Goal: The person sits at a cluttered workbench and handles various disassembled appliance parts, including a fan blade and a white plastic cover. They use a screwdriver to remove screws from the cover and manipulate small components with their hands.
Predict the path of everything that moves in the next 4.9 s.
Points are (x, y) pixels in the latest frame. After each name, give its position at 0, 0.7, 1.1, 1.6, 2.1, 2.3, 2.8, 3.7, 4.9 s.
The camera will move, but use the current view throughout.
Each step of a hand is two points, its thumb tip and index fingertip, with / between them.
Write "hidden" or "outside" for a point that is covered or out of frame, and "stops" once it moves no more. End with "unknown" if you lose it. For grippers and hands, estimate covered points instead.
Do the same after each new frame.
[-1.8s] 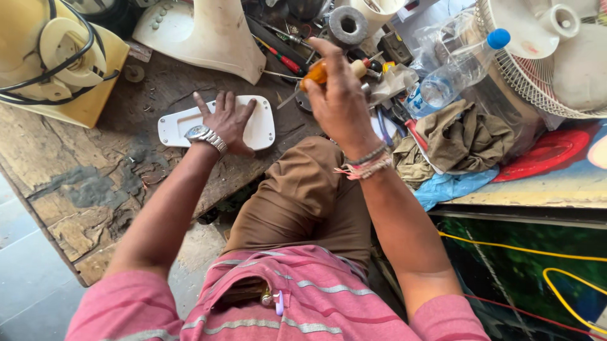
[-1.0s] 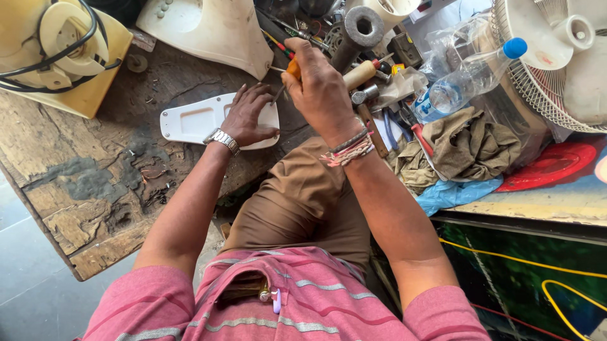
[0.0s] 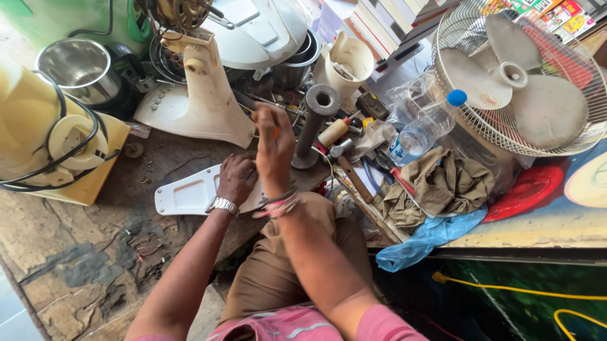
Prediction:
orange-handled screwdriver: (268, 138) (257, 135) (271, 137) (265, 140) (274, 138) (246, 145) (247, 142) (251, 143) (277, 152)
right hand: (260, 113)/(252, 118) (245, 103)/(249, 119) (260, 113)/(258, 122) (254, 117)/(253, 119) (260, 114)/(259, 116) (233, 112)/(242, 130) (233, 113)/(237, 128) (230, 130)/(258, 123) (277, 140)/(284, 139)

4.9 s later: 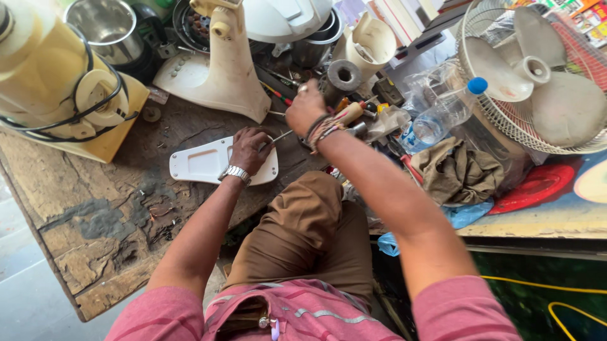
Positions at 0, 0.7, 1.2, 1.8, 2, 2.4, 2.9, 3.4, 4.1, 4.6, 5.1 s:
orange-handled screwdriver: (294, 129) (288, 135) (288, 148) (299, 126) (279, 113) stops
left hand: (272, 146)/(268, 143) (270, 146)/(267, 143) (269, 147)/(265, 142) (271, 158)/(268, 130) (272, 158)/(269, 137) (272, 157)/(269, 139) (269, 148)/(267, 142) stops
right hand: (295, 115)/(301, 116) (293, 122)/(293, 119) (284, 156)/(288, 141) (291, 126)/(297, 104) (272, 116)/(278, 93) (264, 114)/(272, 91) (278, 118)/(276, 105) (266, 106)/(270, 97) (265, 98)/(286, 95) (266, 101)/(281, 98) (268, 103)/(280, 95)

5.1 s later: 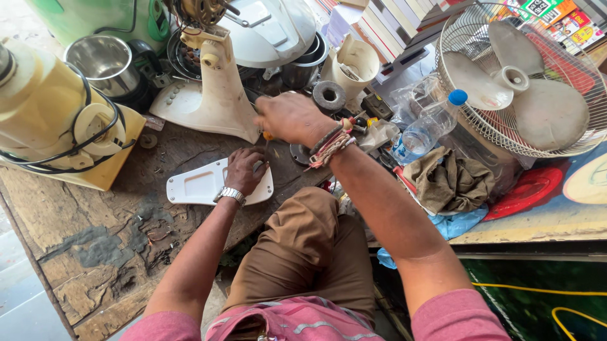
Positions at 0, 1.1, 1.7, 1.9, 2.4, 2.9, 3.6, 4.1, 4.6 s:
orange-handled screwdriver: (267, 135) (268, 137) (267, 136) (264, 142) (268, 139) (265, 134) (266, 140) (296, 167) (296, 164)
white plastic cover plate: (220, 183) (218, 185) (217, 185) (217, 186) (215, 186) (215, 187) (213, 186) (209, 200) (209, 200)
left hand: (266, 165)/(263, 161) (266, 168)/(263, 163) (265, 167)/(262, 161) (266, 167)/(262, 162) (266, 167)/(263, 161) (266, 167)/(262, 161) (265, 166)/(261, 161) (252, 171)/(248, 167) (163, 221)/(152, 210)
right hand: (258, 124)/(269, 116) (265, 133)/(265, 125) (255, 122)/(278, 116) (258, 138)/(259, 128) (259, 135)/(255, 116) (259, 136)/(262, 117) (267, 135)/(262, 123) (298, 168)/(293, 156) (294, 166)/(287, 150)

